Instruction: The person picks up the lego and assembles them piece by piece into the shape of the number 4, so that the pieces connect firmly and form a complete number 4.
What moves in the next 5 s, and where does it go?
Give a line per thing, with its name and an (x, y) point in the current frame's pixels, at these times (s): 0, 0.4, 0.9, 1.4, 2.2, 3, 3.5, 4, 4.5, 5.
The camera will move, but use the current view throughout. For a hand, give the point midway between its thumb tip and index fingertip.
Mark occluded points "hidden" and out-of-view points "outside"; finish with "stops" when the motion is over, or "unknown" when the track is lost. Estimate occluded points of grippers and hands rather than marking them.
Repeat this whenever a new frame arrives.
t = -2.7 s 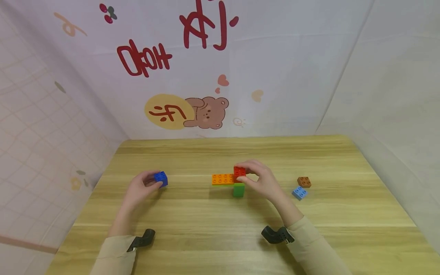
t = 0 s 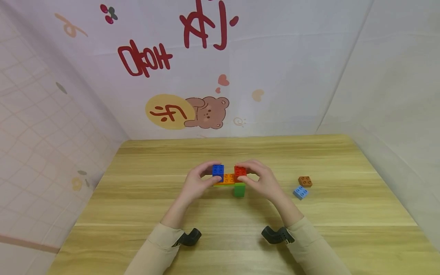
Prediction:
right hand: (238, 172) (238, 173) (238, 173) (237, 173) (238, 172) (238, 173) (238, 172) (238, 172) (242, 172) (264, 179)

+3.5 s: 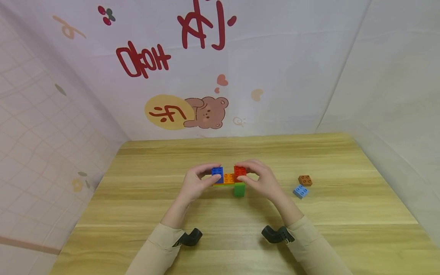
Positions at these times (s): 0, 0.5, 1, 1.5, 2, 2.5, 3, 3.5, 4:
light blue lego brick: (300, 192) (300, 192) (300, 192) (300, 192) (300, 192) (300, 192) (300, 191) (300, 190) (291, 186)
right hand: (238, 172) (237, 172) (241, 172) (264, 179) (293, 185) (304, 190) (304, 192) (303, 192) (294, 187)

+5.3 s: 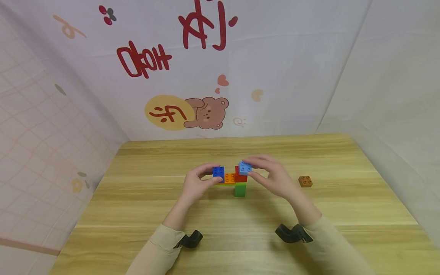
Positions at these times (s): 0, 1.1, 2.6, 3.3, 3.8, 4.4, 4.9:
right hand: (247, 169) (242, 168) (241, 168) (241, 168) (242, 168) (251, 169) (294, 172)

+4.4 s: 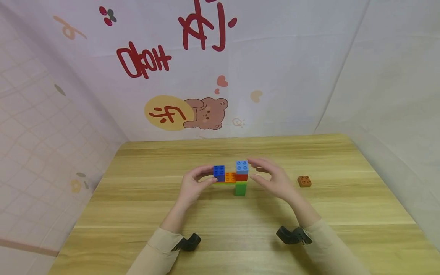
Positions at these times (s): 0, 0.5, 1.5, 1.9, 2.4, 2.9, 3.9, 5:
brown lego brick: (304, 181) (304, 181) (304, 181) (304, 181) (304, 183) (297, 177) (258, 162) (219, 168)
right hand: (251, 169) (293, 172) (306, 179) (306, 180) (307, 182) (299, 178) (260, 163) (219, 168)

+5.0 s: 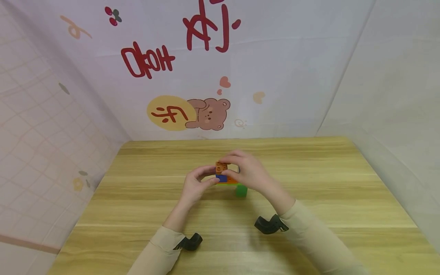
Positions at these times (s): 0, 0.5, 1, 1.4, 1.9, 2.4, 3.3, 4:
right hand: (221, 169) (221, 169) (221, 169) (221, 170) (221, 169) (227, 167) (251, 170) (249, 171)

